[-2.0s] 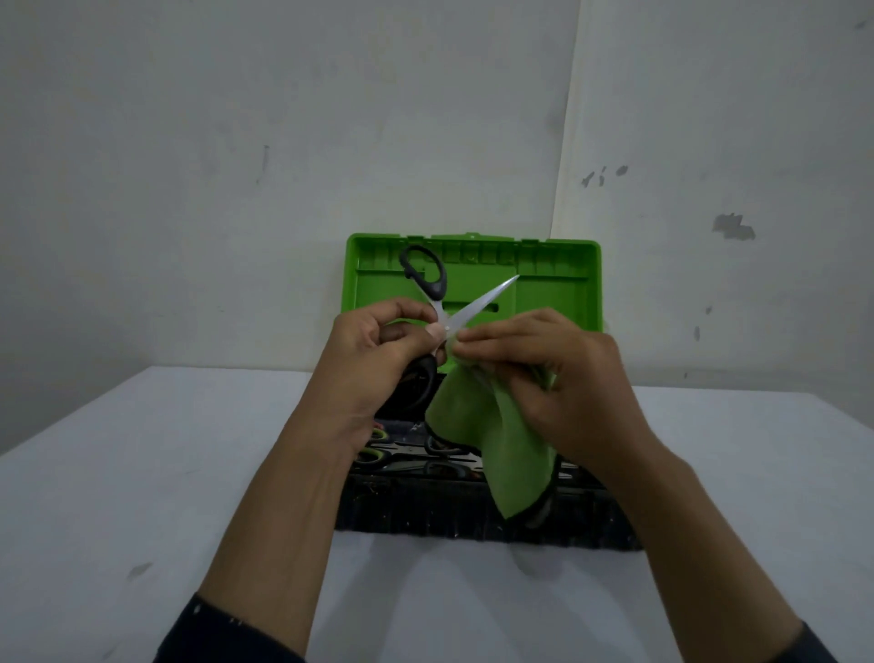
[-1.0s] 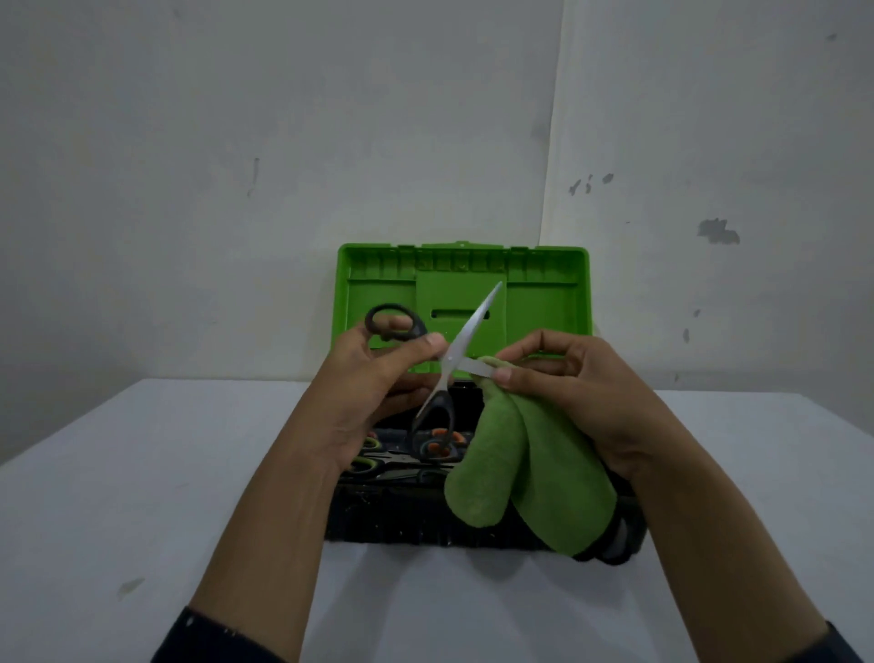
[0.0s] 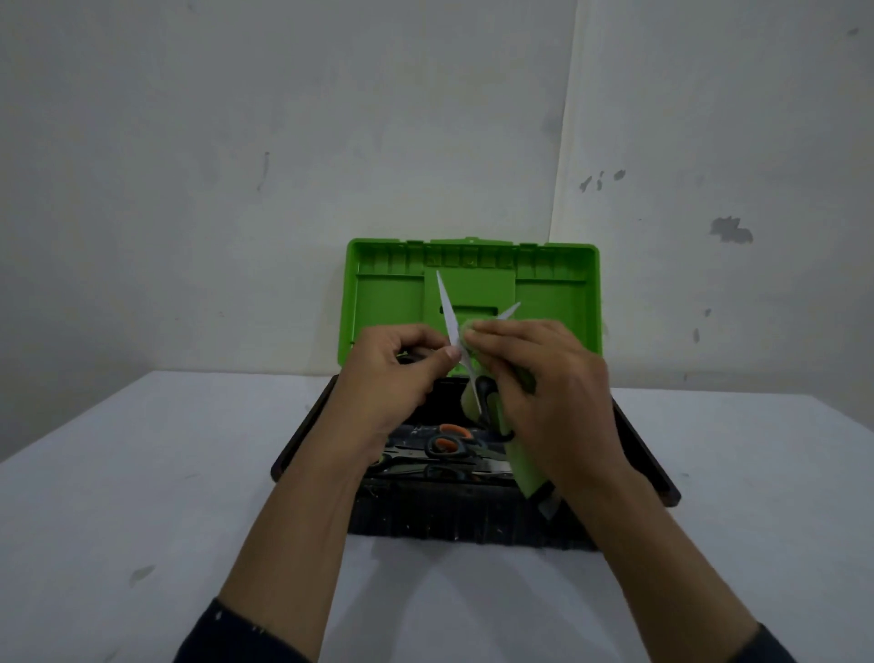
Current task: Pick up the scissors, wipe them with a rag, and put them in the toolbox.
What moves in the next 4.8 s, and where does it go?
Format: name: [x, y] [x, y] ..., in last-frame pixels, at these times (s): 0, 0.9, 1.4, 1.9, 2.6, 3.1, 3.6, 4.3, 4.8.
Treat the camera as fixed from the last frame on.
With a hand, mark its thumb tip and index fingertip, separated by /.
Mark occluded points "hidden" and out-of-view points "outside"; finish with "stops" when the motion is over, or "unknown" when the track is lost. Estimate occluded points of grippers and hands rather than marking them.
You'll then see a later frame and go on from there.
black-handled scissors: [460, 351] [443, 338] [471, 357] [458, 323] [531, 389] [506, 457] hidden hidden hidden
pink and black handled scissors: hidden hidden hidden hidden outside outside outside outside [821, 469]
green rag with black trim: [516, 437] [513, 440] [520, 407] [552, 464] outside outside outside outside outside
left hand: [457, 351]/[456, 355] [438, 335]/[440, 341] [469, 357]/[468, 363] [448, 325]/[456, 330] [526, 393]/[543, 408] [512, 465]/[519, 451] [835, 536]/[835, 522] outside [831, 486]/[827, 482]
right hand: [486, 354]/[472, 335] [468, 374]/[446, 360] [530, 337]/[512, 313] [500, 370]/[489, 352] [597, 640]/[563, 630] [594, 655]/[561, 637] outside outside outside

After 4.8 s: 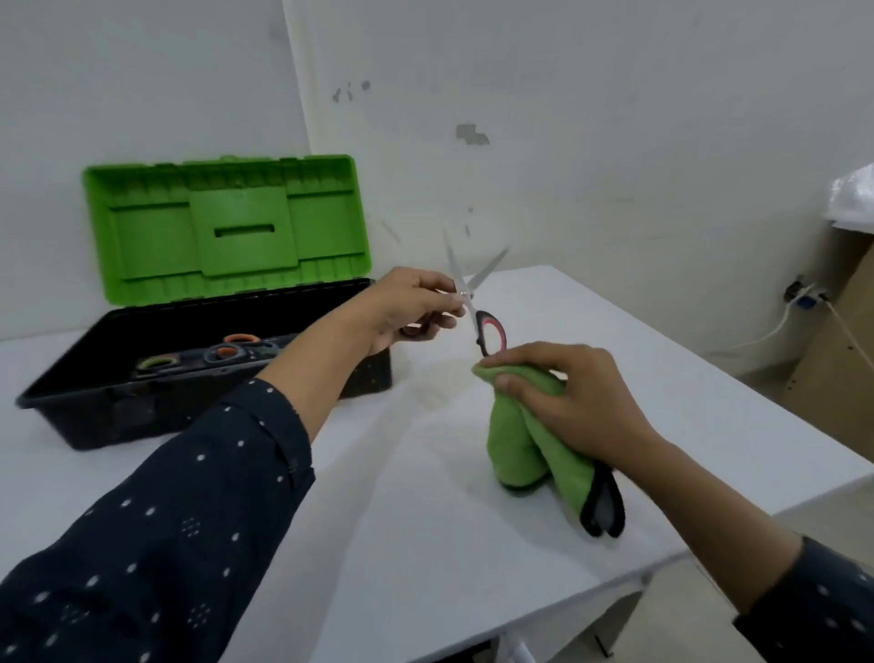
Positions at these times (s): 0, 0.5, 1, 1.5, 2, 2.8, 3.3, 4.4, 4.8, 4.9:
pink and black handled scissors: [467, 295] [237, 250] [195, 229] [176, 220] [171, 217] [167, 244] [177, 258] [179, 273] [187, 243] [186, 240]
green rag with black trim: [544, 444] [306, 298] [251, 282] [282, 242] [235, 286] [274, 267] [250, 294] [270, 302] stops
left hand: [455, 301]/[453, 298] [228, 251]/[228, 264] [161, 225]/[166, 213] [160, 230]/[152, 218] [150, 225]/[143, 214] [153, 242]/[143, 236] [158, 248]/[149, 236] [137, 249]/[143, 231] [139, 242]/[165, 233] [163, 252]/[174, 244]
right hand: [494, 372]/[480, 358] [271, 223]/[278, 226] [238, 215]/[246, 218] [281, 180]/[281, 158] [232, 227]/[209, 202] [248, 213]/[236, 192] [235, 230]/[225, 210] [239, 256]/[216, 229] [240, 255]/[235, 242] [235, 258]/[231, 246]

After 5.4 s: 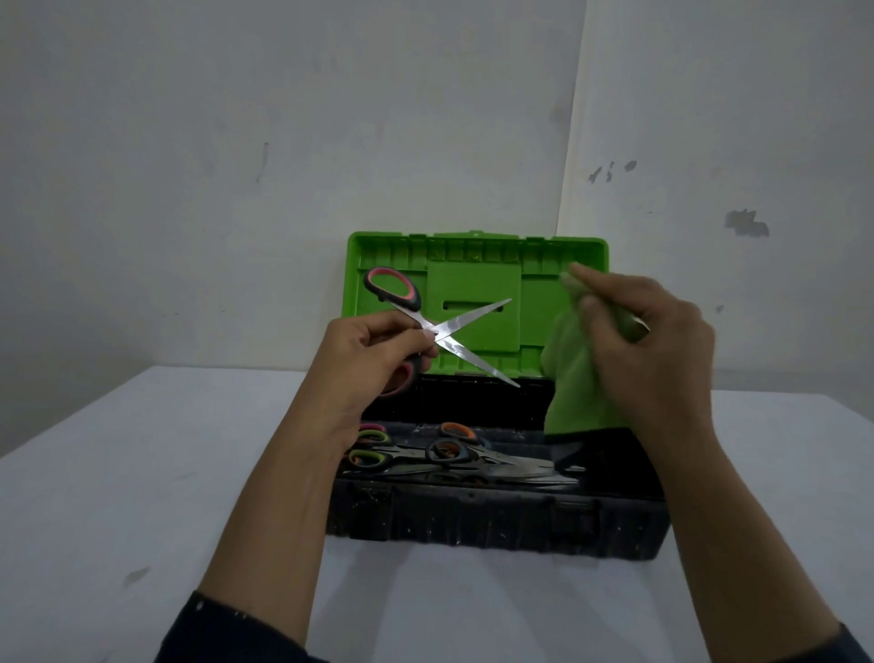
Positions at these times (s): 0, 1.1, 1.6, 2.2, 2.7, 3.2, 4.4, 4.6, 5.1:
pink and black handled scissors: [437, 332] [441, 337] [430, 325] [419, 322] [413, 320] [425, 317] [448, 361] [447, 340] [483, 338]
green rag with black trim: [580, 376] [592, 384] [512, 442] [516, 451] [504, 448] [540, 413] [563, 399] [554, 392] [540, 428]
left hand: [434, 340]/[436, 339] [435, 343]/[439, 342] [420, 325]/[426, 328] [414, 322]/[419, 322] [406, 321]/[410, 322] [417, 317]/[424, 318] [431, 363]/[441, 364] [435, 343]/[447, 340] [473, 343]/[485, 339]
right hand: [564, 303]/[559, 279] [567, 311]/[562, 291] [493, 365]/[460, 358] [500, 357]/[471, 350] [476, 361]/[454, 347] [524, 332]/[513, 314] [559, 310]/[562, 296] [527, 309]/[524, 283] [511, 333]/[496, 315]

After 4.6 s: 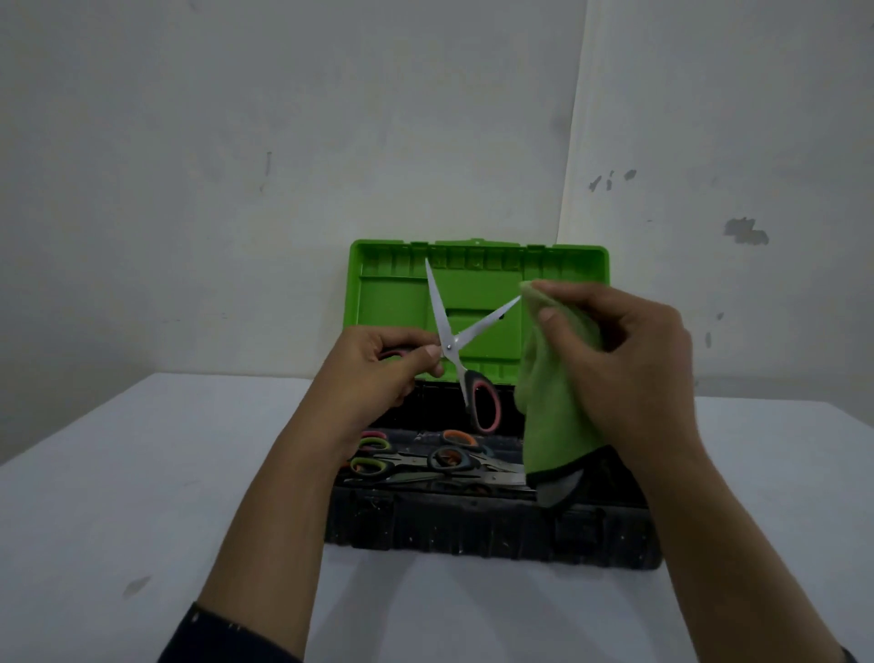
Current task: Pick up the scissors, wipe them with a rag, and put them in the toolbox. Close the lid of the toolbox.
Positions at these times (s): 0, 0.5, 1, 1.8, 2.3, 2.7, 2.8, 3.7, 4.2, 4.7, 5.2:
pink and black handled scissors: [449, 347] [486, 345] [468, 337] [464, 364] [475, 357] [477, 336] [471, 338] [469, 313] [481, 347] [500, 426] [492, 460]
green rag with black trim: [557, 399] [542, 435] [525, 434] [517, 455] [578, 417] [521, 444] [516, 436] [538, 449] [721, 522] outside outside
left hand: [438, 350]/[449, 348] [475, 351]/[488, 346] [458, 343]/[468, 338] [457, 359]/[470, 361] [465, 358]/[477, 356] [470, 342]/[481, 340] [462, 341]/[473, 337] [452, 325]/[476, 316] [475, 375]/[493, 350] [478, 436]/[509, 428] [485, 464]/[496, 454]
right hand: [530, 317]/[526, 290] [513, 341]/[499, 323] [492, 346]/[483, 327] [492, 355]/[484, 341] [578, 325]/[570, 312] [500, 335]/[485, 316] [508, 334]/[497, 319] [490, 367]/[497, 353] [620, 407]/[614, 379] outside/[453, 643] outside/[512, 622]

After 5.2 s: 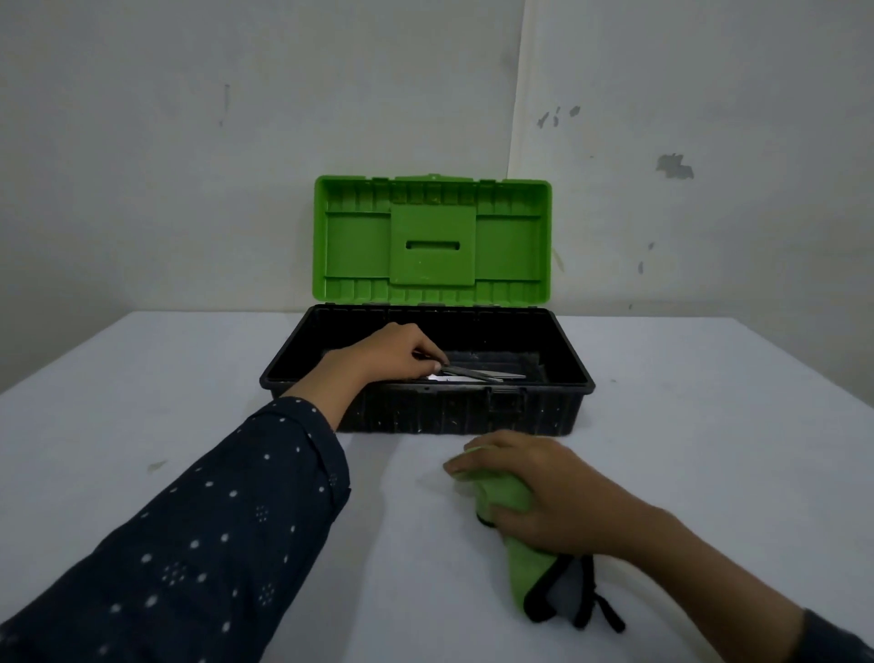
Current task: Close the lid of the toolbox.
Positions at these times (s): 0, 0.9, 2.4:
green rag with black trim: [533, 554] [666, 498] [666, 498]
left hand: [438, 365]/[449, 359] [474, 351]/[474, 353] [279, 186]/[278, 226]
right hand: [492, 510]/[451, 460] [608, 373]/[606, 360] [566, 190]/[590, 213]

